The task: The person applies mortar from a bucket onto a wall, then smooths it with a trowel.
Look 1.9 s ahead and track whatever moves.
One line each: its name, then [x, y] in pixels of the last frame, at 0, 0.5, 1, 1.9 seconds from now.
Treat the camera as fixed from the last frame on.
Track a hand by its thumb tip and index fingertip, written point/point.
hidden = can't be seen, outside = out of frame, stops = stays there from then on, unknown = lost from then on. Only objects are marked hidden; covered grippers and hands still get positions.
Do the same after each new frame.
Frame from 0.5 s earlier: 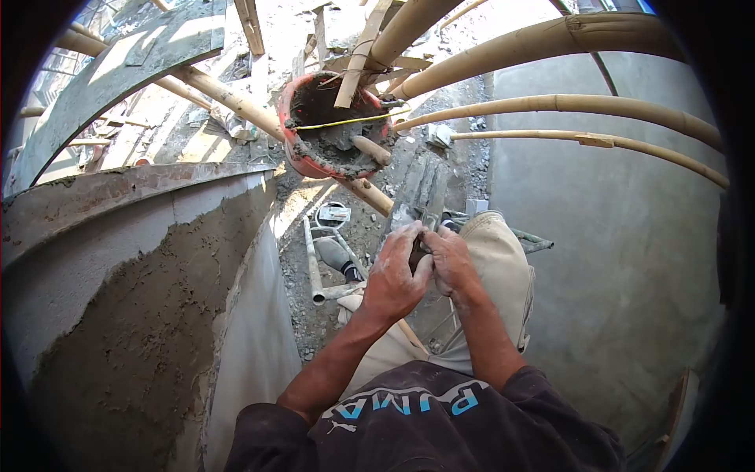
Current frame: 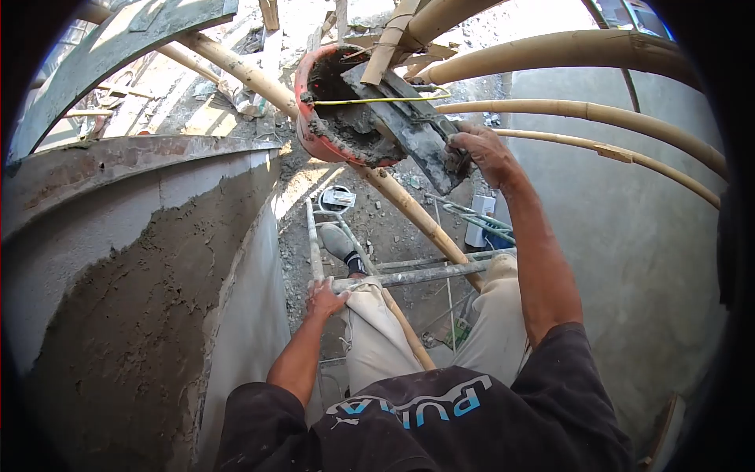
mortar-covered rectangular plastering float: [408, 125] [391, 113] [393, 119] [393, 119]
left hand: [347, 291]/[327, 277] [349, 281]/[337, 275] [336, 266]/[333, 268] [342, 280]/[337, 274]
right hand: [454, 140]/[449, 147] [439, 103]/[433, 95] [415, 255]/[418, 254] [414, 262]/[422, 265]

